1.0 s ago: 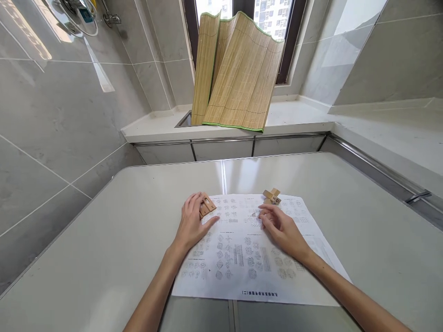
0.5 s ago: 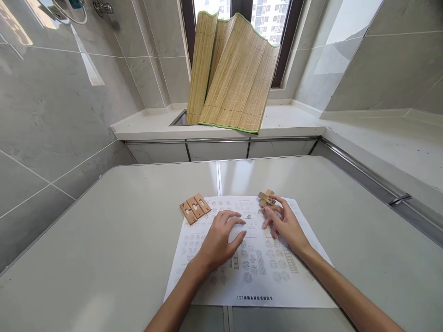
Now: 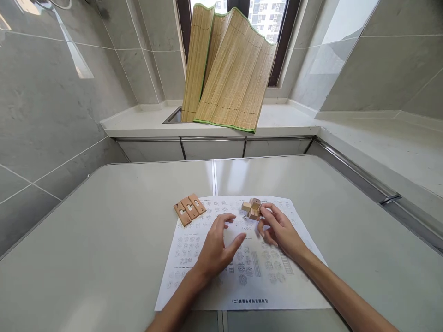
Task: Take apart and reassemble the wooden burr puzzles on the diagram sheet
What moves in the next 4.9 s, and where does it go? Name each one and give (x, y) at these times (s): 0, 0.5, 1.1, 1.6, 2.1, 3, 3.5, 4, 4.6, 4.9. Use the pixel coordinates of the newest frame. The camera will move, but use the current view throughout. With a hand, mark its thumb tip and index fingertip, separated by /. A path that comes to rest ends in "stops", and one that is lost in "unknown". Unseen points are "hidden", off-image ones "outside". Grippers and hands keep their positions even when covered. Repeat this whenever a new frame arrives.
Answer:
light wooden notched-bar burr puzzle: (253, 208) (245, 233) (246, 238) (245, 236) (237, 223) (237, 222) (238, 224) (244, 237) (238, 231) (235, 232)
left hand: (243, 235)/(238, 219) (253, 249)/(250, 223) (259, 258)/(247, 227) (259, 254)/(245, 225) (243, 231)/(234, 215) (243, 233)/(235, 210) (245, 237)/(233, 213) (247, 266)/(240, 241) (234, 247)/(230, 228) (241, 248)/(234, 221)
right hand: (262, 208)/(259, 215) (249, 239)/(240, 241) (247, 242)/(243, 238) (244, 239)/(241, 234) (243, 231)/(240, 225) (245, 232)/(240, 219) (254, 219)/(252, 221) (251, 220)/(253, 221) (249, 229)/(249, 227) (248, 229)/(246, 230)

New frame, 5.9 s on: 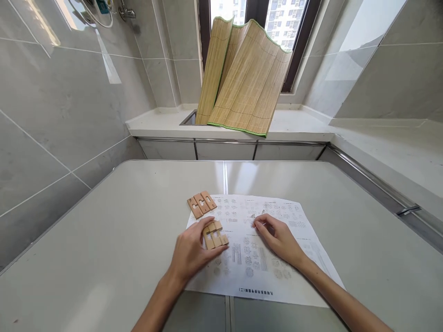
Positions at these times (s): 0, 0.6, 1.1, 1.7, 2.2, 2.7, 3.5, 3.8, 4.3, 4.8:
light wooden notched-bar burr puzzle: (215, 235) (184, 225) (188, 223) stops
brown wooden slotted-plate burr puzzle: (201, 204) (201, 204) (201, 204) (205, 203) (206, 200) (219, 205) (244, 223) (245, 223) (248, 218) (250, 220)
left hand: (225, 246)/(214, 219) (195, 227)/(183, 214) (199, 223)/(186, 212) (211, 216)/(205, 198) (211, 209)/(210, 200) (223, 214)/(226, 207) (234, 234)/(234, 217) (228, 227)/(226, 222) (236, 214)/(234, 227) (239, 215)/(229, 229)
right hand: (257, 222)/(255, 228) (256, 226)/(255, 232) (255, 227)/(254, 232) (255, 227)/(254, 232) (255, 226)/(254, 232) (255, 226)/(254, 232) (252, 237)/(253, 212) (255, 233)/(256, 210) (261, 223)/(261, 203) (261, 238)/(259, 208)

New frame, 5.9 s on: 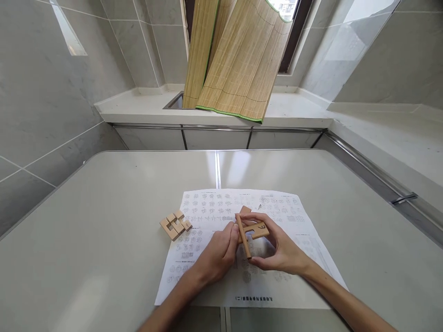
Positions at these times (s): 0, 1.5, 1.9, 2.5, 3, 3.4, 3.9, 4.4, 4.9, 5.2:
brown wooden slotted-plate burr puzzle: (248, 231) (229, 210) (230, 209) (236, 211) (241, 216) (243, 218) (243, 219) (244, 220) (244, 224) (247, 225)
left hand: (240, 226)/(239, 244) (225, 209)/(223, 225) (230, 211)/(231, 219) (239, 219)/(239, 217) (246, 227)/(247, 225) (248, 229)/(250, 236) (247, 231)/(248, 242) (246, 231)/(241, 221) (248, 237)/(237, 205) (251, 240)/(240, 206)
right hand: (250, 263)/(244, 218) (248, 231)/(247, 209) (240, 237)/(241, 209) (262, 226)/(254, 204) (252, 239)/(251, 208) (256, 236)/(252, 207) (255, 238)/(251, 208) (255, 237)/(249, 209) (250, 243)/(246, 211) (251, 245)/(246, 210)

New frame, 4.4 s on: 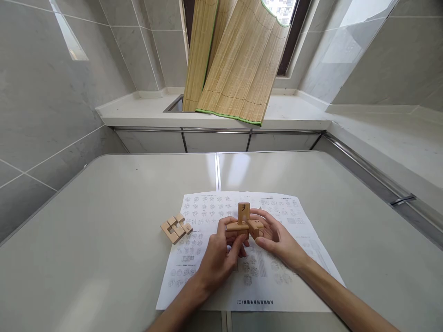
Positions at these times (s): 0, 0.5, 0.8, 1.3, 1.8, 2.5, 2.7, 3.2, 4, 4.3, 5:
light wooden notched-bar burr puzzle: (176, 228) (176, 228) (176, 228) (176, 228) (176, 228) (176, 228) (176, 228) (176, 228) (180, 228) (236, 230) (240, 228)
brown wooden slotted-plate burr puzzle: (244, 223) (245, 227) (248, 229) (249, 228) (249, 226) (284, 194) (286, 195) (288, 196) stops
left hand: (247, 235)/(241, 224) (248, 241)/(237, 208) (252, 244)/(241, 209) (254, 247)/(242, 209) (256, 250)/(235, 206) (253, 246)/(235, 211) (252, 249)/(239, 214) (235, 243)/(240, 230) (192, 234)/(181, 213) (244, 245)/(240, 212) (245, 247)/(236, 216)
right hand: (255, 240)/(249, 212) (251, 246)/(246, 214) (252, 248)/(246, 213) (254, 245)/(249, 212) (256, 243)/(249, 211) (277, 201)/(291, 188) (280, 201)/(298, 188) (282, 199)/(298, 188) (276, 217)/(279, 203) (262, 224)/(258, 222) (249, 243)/(250, 233)

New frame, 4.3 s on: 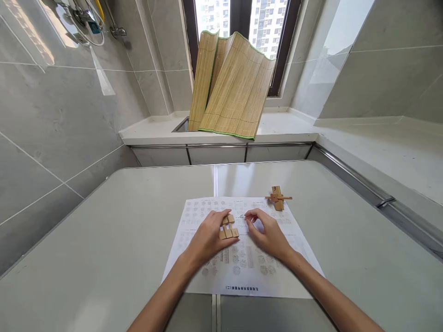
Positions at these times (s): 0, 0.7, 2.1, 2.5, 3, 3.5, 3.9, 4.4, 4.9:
light wooden notched-bar burr puzzle: (228, 228) (232, 226) (233, 226) (233, 225) (221, 215) (227, 218) (230, 222) (231, 223) (231, 227)
left hand: (234, 239)/(230, 211) (234, 241)/(228, 216) (243, 246)/(235, 219) (242, 246)/(236, 218) (229, 222)/(218, 204) (234, 230)/(225, 208) (240, 238)/(231, 213) (241, 240)/(233, 215) (241, 244)/(236, 218)
right hand: (249, 221)/(245, 219) (238, 238)/(240, 230) (241, 223)/(238, 222) (240, 223)/(238, 222) (235, 235)/(236, 227) (243, 225)/(238, 218) (242, 228)/(237, 225) (244, 227)/(238, 219) (242, 231)/(237, 224)

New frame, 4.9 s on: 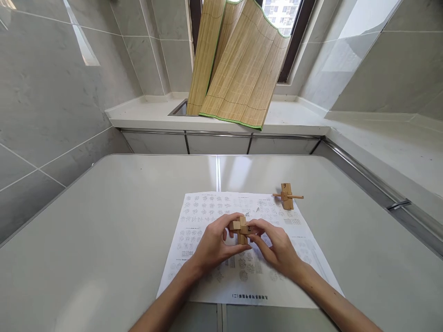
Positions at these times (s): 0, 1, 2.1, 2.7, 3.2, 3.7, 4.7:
light wooden notched-bar burr puzzle: (241, 230) (260, 206) (270, 197) stops
left hand: (251, 248)/(245, 218) (243, 228)/(234, 204) (242, 230)/(245, 229) (241, 231)/(244, 231) (241, 231)/(244, 231) (241, 231)/(244, 232) (239, 227)/(242, 229)
right hand: (252, 234)/(246, 226) (261, 207)/(261, 217) (254, 214)/(256, 223) (256, 214)/(258, 222) (259, 211)/(261, 220) (279, 202)/(280, 209) (296, 195)/(300, 198)

